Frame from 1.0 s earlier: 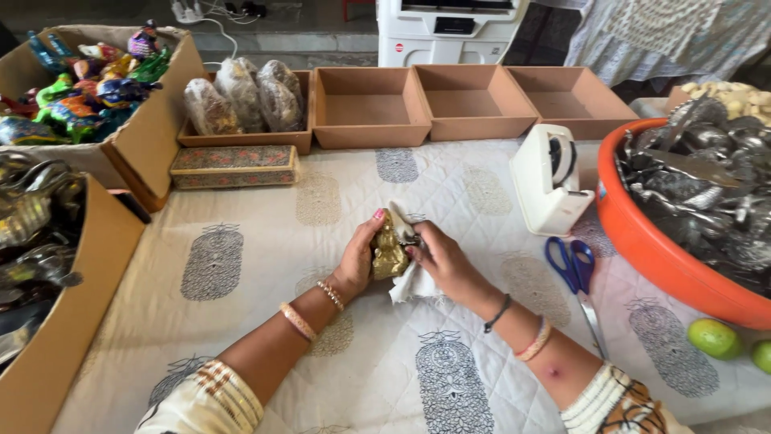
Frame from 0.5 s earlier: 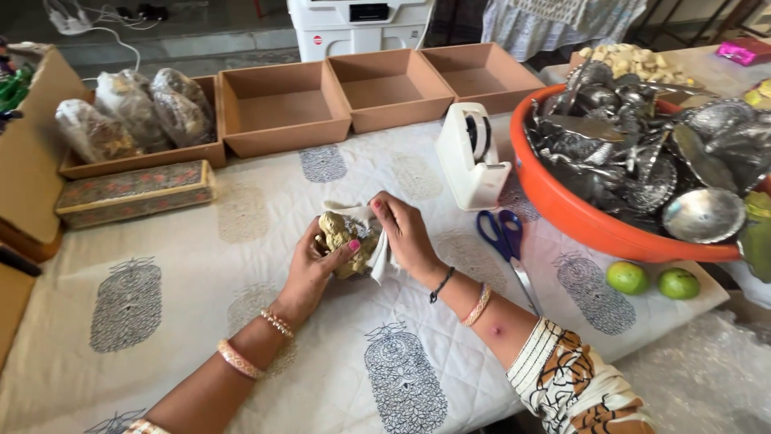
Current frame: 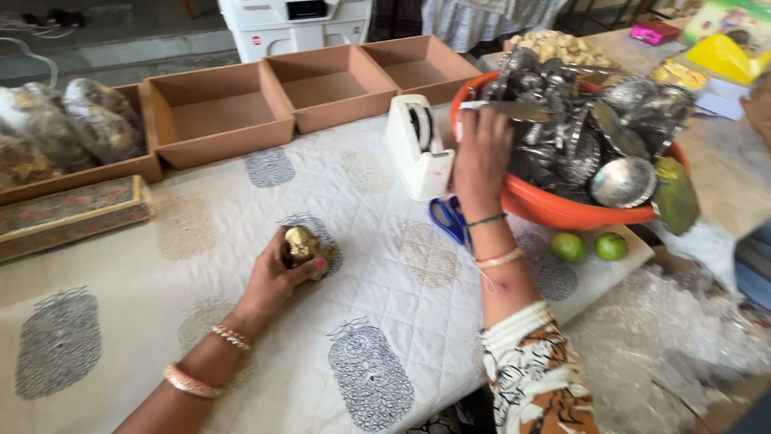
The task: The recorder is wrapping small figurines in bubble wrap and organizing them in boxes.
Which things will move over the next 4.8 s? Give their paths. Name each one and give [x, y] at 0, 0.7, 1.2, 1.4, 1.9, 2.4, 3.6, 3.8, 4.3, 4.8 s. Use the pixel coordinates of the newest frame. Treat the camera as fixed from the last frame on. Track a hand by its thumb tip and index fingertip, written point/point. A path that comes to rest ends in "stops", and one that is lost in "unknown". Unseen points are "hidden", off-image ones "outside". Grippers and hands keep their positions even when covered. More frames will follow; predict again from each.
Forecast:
golden Ganesha figurine: [305, 251] [311, 249] [307, 253] [301, 255] [328, 267] stops
white wiping cloth: [467, 116] [453, 140] [451, 170] [446, 176] [494, 198] stops
small clear bubble wrap piece: hidden hidden hidden hidden hidden hidden [533, 250] [504, 245] [440, 215] [617, 369]
left hand: [318, 261]/[312, 236] [321, 267]/[305, 235] [324, 270]/[296, 234] [318, 274]/[286, 233] [302, 314]/[248, 270] [608, 410]/[608, 369] [457, 252]/[470, 234] [443, 239]/[439, 220] [359, 227]/[341, 212] [587, 356]/[600, 326]
right hand: [467, 129]/[463, 116] [457, 163]/[458, 143] [458, 185]/[458, 186] [466, 208]/[454, 201] [689, 293]/[694, 274] [666, 333]/[667, 322] [643, 313]/[652, 241] [556, 230]/[560, 183] [529, 163]/[527, 147] [626, 375]/[613, 304]

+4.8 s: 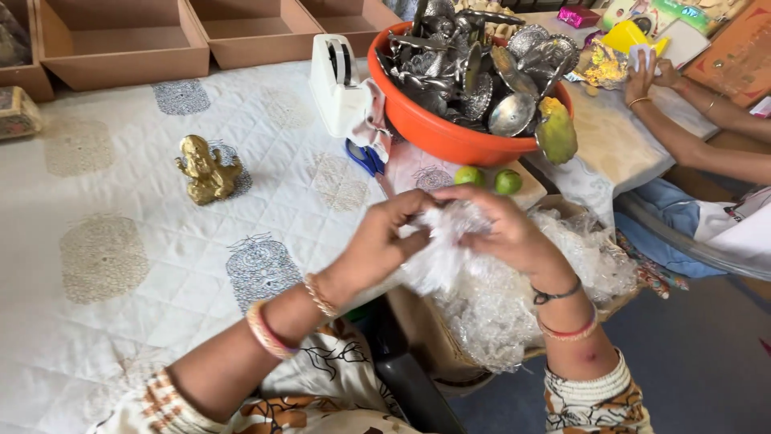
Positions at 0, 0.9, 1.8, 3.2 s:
larger clear bubble wrap sheet: hidden [488, 298] [387, 242] [262, 164]
left hand: [425, 238]/[433, 209] [419, 277]/[428, 260] [312, 205]/[318, 198] [172, 232]/[142, 171]
right hand: [453, 249]/[445, 189] [503, 260]/[504, 247] [466, 270]/[465, 233] [317, 101]/[317, 122]

